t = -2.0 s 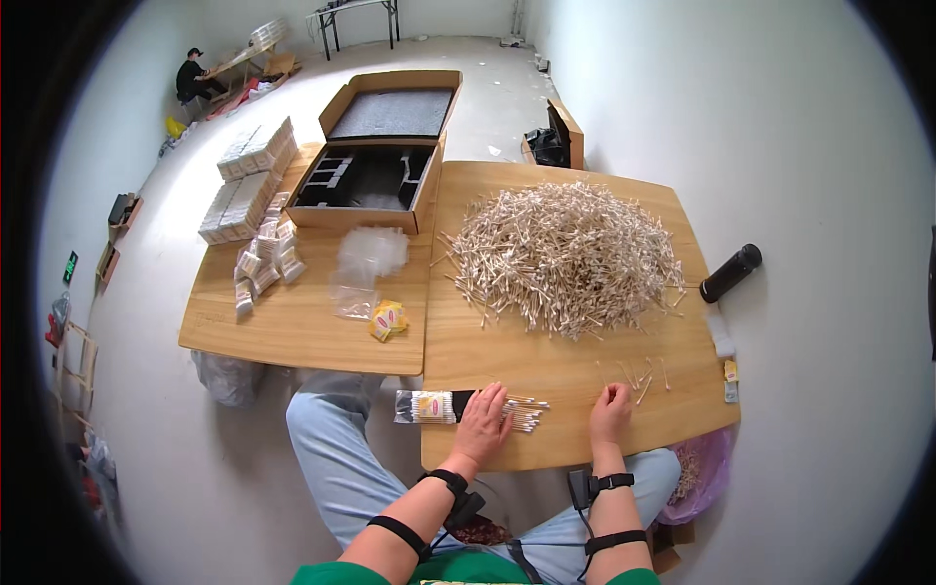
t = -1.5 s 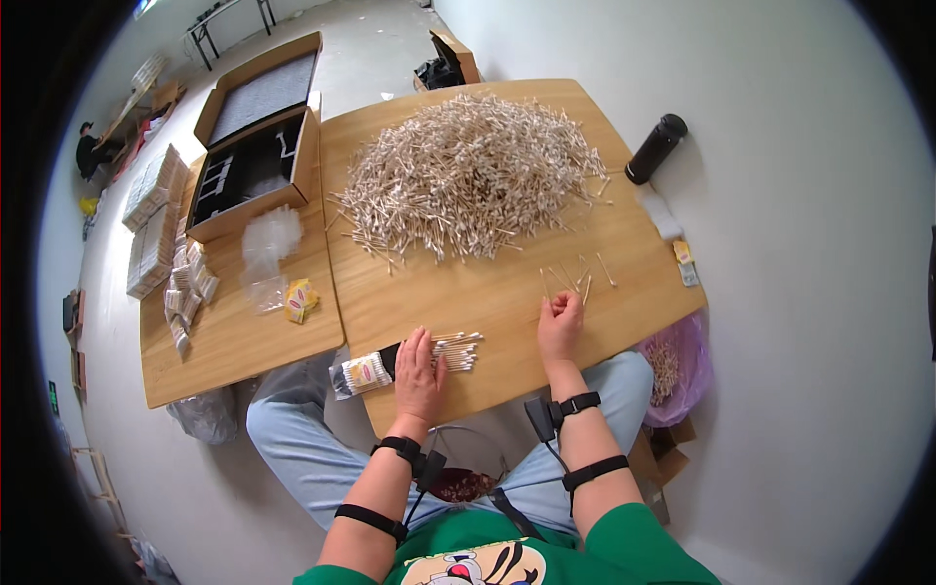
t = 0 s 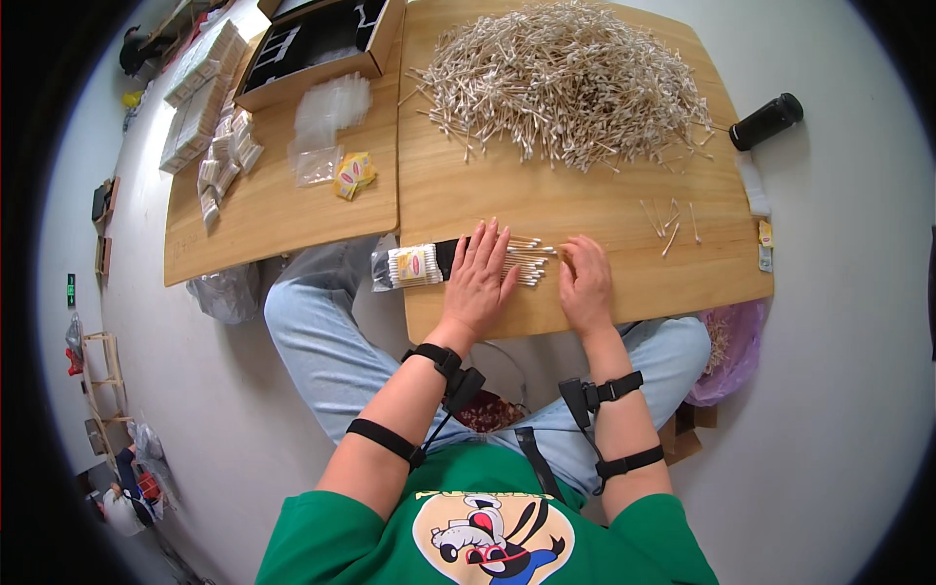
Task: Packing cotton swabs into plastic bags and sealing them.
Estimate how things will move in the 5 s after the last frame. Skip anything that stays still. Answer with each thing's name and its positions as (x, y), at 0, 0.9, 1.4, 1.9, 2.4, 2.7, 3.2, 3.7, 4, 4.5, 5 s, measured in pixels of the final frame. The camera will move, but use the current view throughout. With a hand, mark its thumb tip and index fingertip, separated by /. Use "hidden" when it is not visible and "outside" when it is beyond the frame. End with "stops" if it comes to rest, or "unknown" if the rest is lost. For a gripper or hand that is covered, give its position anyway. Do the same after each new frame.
right hand: (564, 263)/(566, 245) (531, 247)/(540, 218) (564, 256)/(571, 232) (546, 281)/(553, 261) (543, 270)/(547, 268) (541, 269)/(545, 267) (628, 269)/(632, 267) (540, 284)/(561, 245) (521, 280)/(534, 233) (524, 275)/(535, 229) (527, 273)/(544, 229)

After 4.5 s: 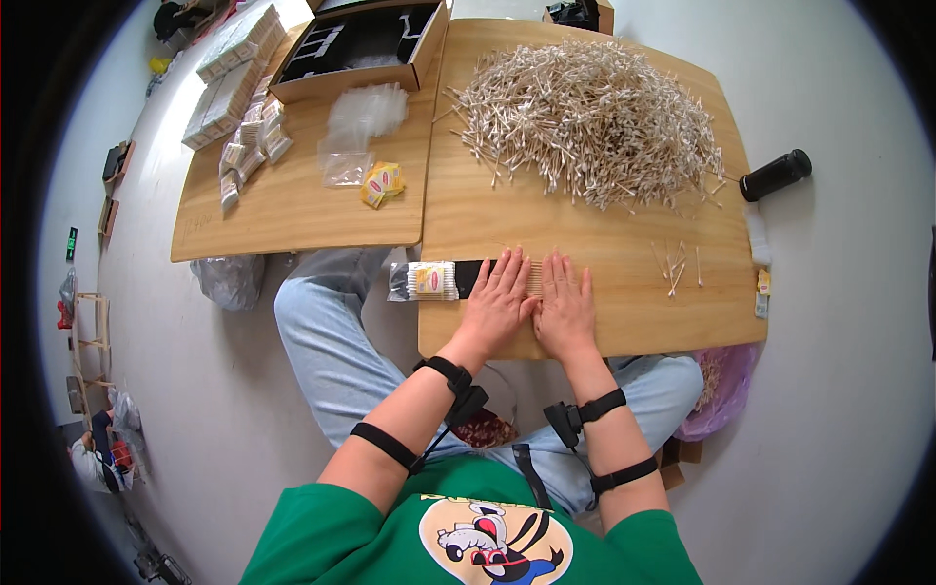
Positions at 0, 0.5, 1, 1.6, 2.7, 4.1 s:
single cotton swab: hidden hidden hidden hidden (540, 265) (648, 262)
right hand: (534, 301)/(549, 258) (537, 300)/(558, 259) (535, 305)/(546, 260) (540, 302)/(555, 262) (550, 275)/(552, 272) (656, 274)/(660, 272)

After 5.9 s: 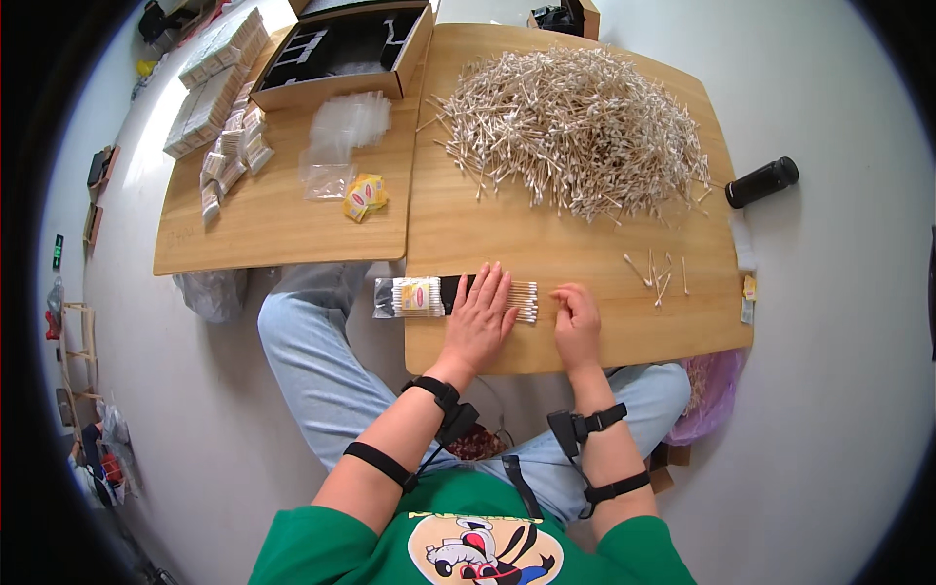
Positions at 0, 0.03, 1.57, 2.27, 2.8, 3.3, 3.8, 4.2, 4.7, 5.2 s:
aligned bunch of cotton swabs: (516, 301) (517, 300) (519, 303) (519, 302) (519, 303) (520, 302) (523, 297) (515, 297) (477, 295) (469, 296)
single cotton swab: hidden hidden hidden hidden hidden (528, 286) (534, 253) stops
right hand: (560, 302)/(552, 293) (560, 309)/(551, 300) (551, 325)/(541, 312) (549, 317)/(540, 298) (548, 312)/(540, 293) (545, 301)/(534, 284) (527, 319)/(531, 284) (519, 319)/(531, 280) (491, 311)/(497, 271) unknown

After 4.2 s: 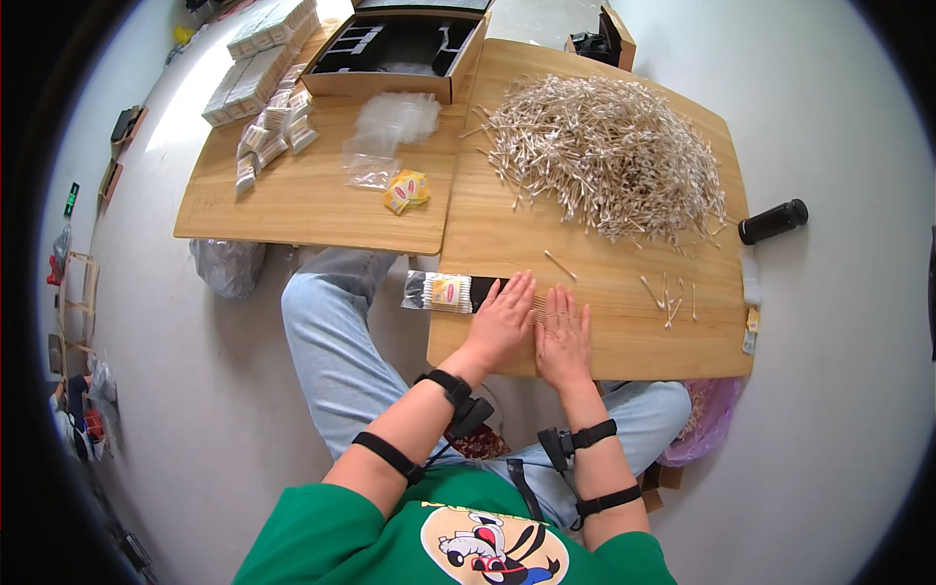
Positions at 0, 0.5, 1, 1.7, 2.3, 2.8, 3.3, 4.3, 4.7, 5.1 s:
clear plastic swab bag with yellow label: (442, 291) (446, 293) (447, 294) (451, 297) (428, 290) (441, 325) (516, 347) (533, 384) (527, 361) (520, 336)
aligned bunch of cotton swabs: (538, 306) (502, 300) (495, 300) (485, 299) hidden hidden hidden hidden hidden hidden
left hand: (528, 311)/(529, 281) (435, 274)/(424, 274) (429, 274)/(426, 272) (437, 296)/(445, 260) (417, 295)/(423, 260) (434, 330)/(440, 293) (506, 350)/(522, 316) (537, 405)/(548, 397) (535, 364)/(536, 348) (524, 334)/(530, 322)
right hand: (538, 327)/(554, 291) (513, 316)/(524, 279) unknown

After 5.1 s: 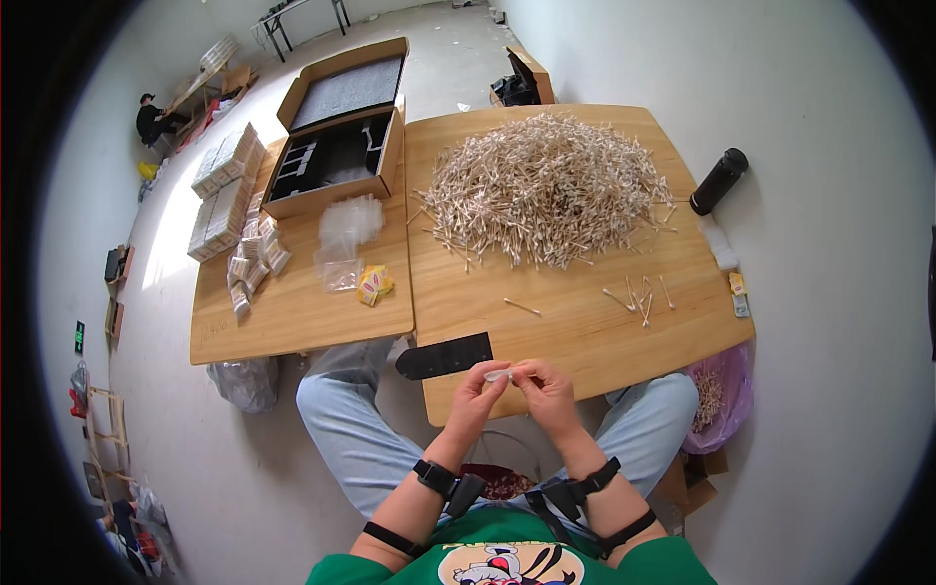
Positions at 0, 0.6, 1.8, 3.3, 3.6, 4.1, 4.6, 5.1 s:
clear plastic swab bag with yellow label: (499, 380) (505, 375) (516, 402) (513, 406) (523, 410) (510, 393) (511, 390) (502, 387)
left hand: (503, 378)/(507, 365) (497, 366)/(507, 365) (510, 385)/(512, 387) (510, 397)/(506, 396) (517, 413)/(509, 407) (504, 393)/(490, 389) (503, 390)/(496, 385) (508, 382)/(509, 379)
right hand: (514, 373)/(514, 372) (515, 364)/(519, 369) (533, 389)/(533, 391) (531, 404)/(540, 401) (526, 409)/(534, 404) (526, 390)/(536, 387) (526, 387)/(532, 383) (517, 382)/(523, 381)

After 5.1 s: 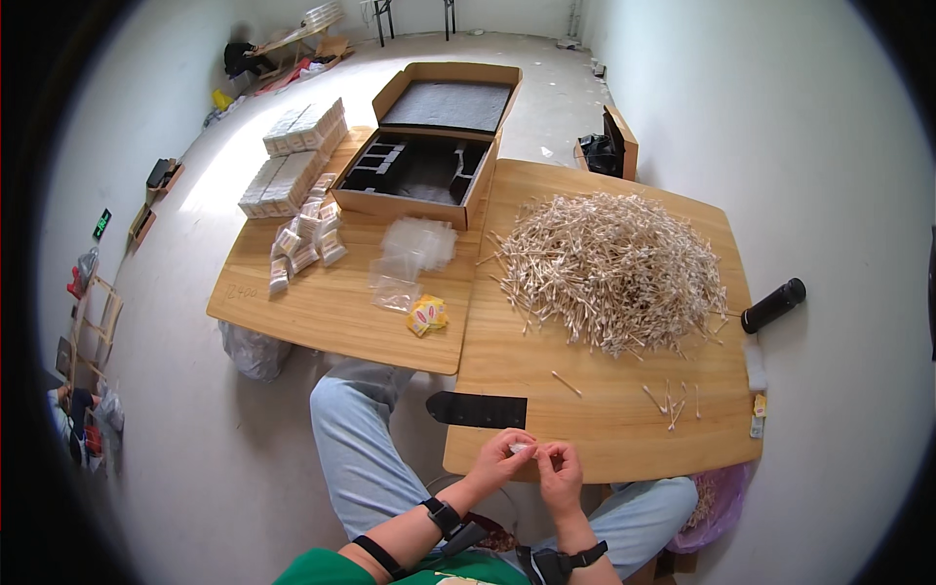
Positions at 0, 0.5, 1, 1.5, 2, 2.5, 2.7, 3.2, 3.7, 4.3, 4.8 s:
clear plastic swab bag with yellow label: (524, 450) (532, 466) (467, 410) hidden hidden hidden hidden hidden hidden hidden hidden
left hand: (532, 448)/(532, 445) (527, 454)/(535, 454) (443, 406)/(444, 404) (452, 379)/(451, 372) (535, 427)/(540, 411) (527, 423)/(533, 407) (532, 423)/(538, 408) (528, 418)/(533, 404) (522, 419)/(528, 404) (534, 427)/(540, 411) (538, 434)/(544, 417)
right hand: (541, 450)/(546, 451) (538, 462)/(542, 463) (543, 470)/(548, 471) (573, 440)/(579, 438) (641, 396)/(675, 377) (660, 392)/(693, 383) (671, 401)/(703, 398) (664, 381)/(688, 373) (691, 438)/(693, 427) (681, 382)/(690, 365) (638, 339)/(649, 318)

